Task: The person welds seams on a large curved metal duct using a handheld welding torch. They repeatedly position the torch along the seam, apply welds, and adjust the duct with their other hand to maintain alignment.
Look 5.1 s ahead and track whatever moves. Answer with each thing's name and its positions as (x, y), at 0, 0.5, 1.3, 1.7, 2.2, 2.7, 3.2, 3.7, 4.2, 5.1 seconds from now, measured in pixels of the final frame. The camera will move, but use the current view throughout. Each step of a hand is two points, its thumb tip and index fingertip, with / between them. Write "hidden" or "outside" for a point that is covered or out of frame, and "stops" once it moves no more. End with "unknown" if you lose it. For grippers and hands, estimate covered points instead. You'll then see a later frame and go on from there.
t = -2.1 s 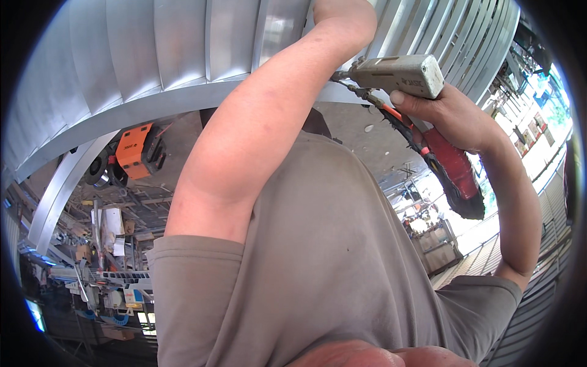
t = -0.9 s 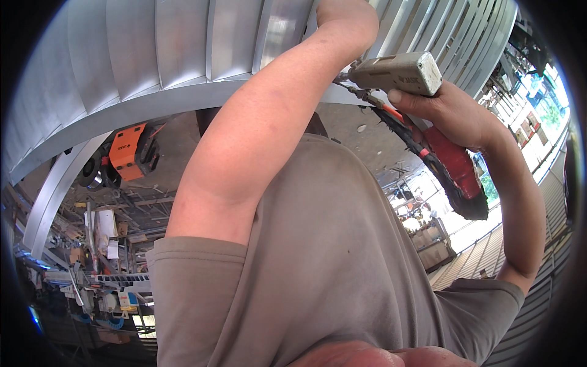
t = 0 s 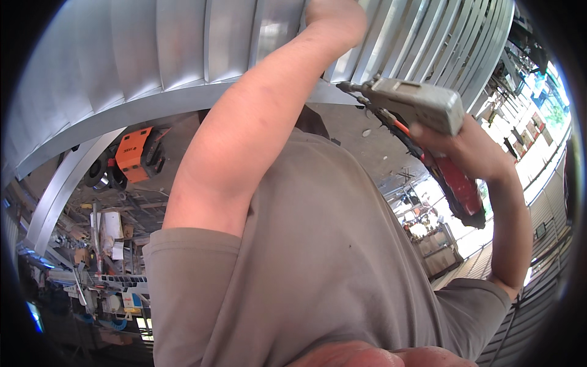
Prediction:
handheld welding torch with gray body and red grip: (427, 115) (424, 166) (416, 164) (432, 149) (441, 139) (459, 139) (440, 98) (428, 90) stops
left hand: (348, 21)/(344, 22) (356, 25)/(329, 11) (360, 36)/(336, 30) (367, 45)/(343, 34) (368, 46)/(344, 39) (369, 48)/(346, 42) (374, 47)/(356, 43) (372, 48)/(362, 45) stops
right hand: (410, 130)/(408, 116) (414, 176)/(416, 158) (406, 175)/(415, 153) (421, 159)/(418, 142) (433, 148)/(426, 130) (455, 150)/(445, 140) (432, 103)/(422, 106) (418, 101)/(410, 99) stops

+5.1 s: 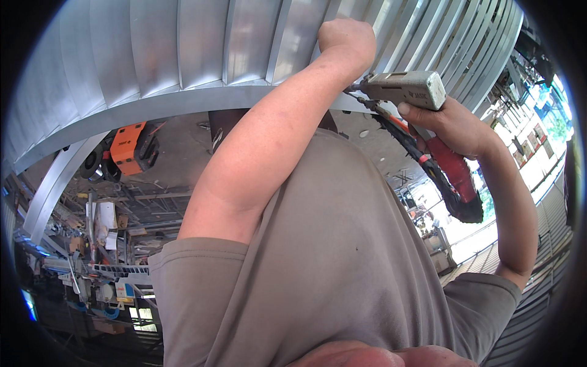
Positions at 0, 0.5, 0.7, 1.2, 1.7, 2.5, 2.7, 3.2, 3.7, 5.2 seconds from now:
handheld welding torch with gray body and red grip: (415, 97) (421, 101) (424, 107) (453, 164) (422, 164) (451, 149) (450, 131) (433, 108) stops
left hand: (358, 49)/(353, 48) (355, 49)/(355, 47) (357, 49)/(353, 47) (380, 48)/(361, 33) (378, 55)/(359, 45) (383, 59)/(363, 51) (385, 60)/(368, 54) (386, 62)/(372, 57) (374, 61)/(374, 57) (389, 62)/(375, 57)
right hand: (400, 110)/(395, 106) (405, 114)/(401, 111) (409, 119)/(406, 111) (443, 175)/(437, 161) (411, 174)/(413, 157) (447, 163)/(443, 148) (443, 140)/(435, 131) (426, 119)/(420, 116) stops

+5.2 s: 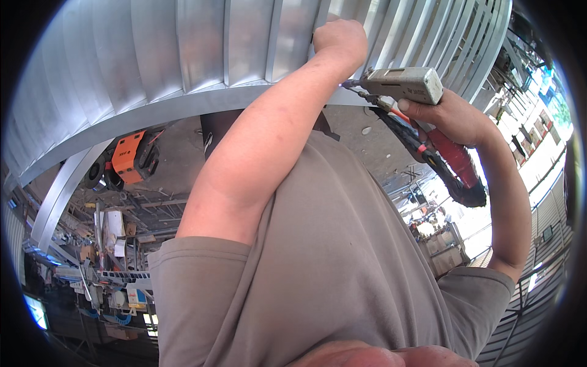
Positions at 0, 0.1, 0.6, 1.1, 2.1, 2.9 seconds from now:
handheld welding torch with gray body and red grip: (412, 93) (413, 93) (430, 115) (371, 132) (386, 204) (399, 201)
brass-colored metal screw clamp: (446, 157) (446, 157) (446, 157) (446, 157) (461, 177) (448, 177)
left hand: (363, 47)/(348, 44) (362, 47)/(348, 44) (357, 32)/(341, 32) (368, 186)/(375, 158) (380, 200)/(387, 175) (388, 196)/(390, 170)
right hand: (399, 104)/(402, 105) (400, 105)/(402, 104) (420, 131)/(418, 117) (381, 174)/(424, 119) (464, 173)/(470, 156) (450, 183)/(447, 174)

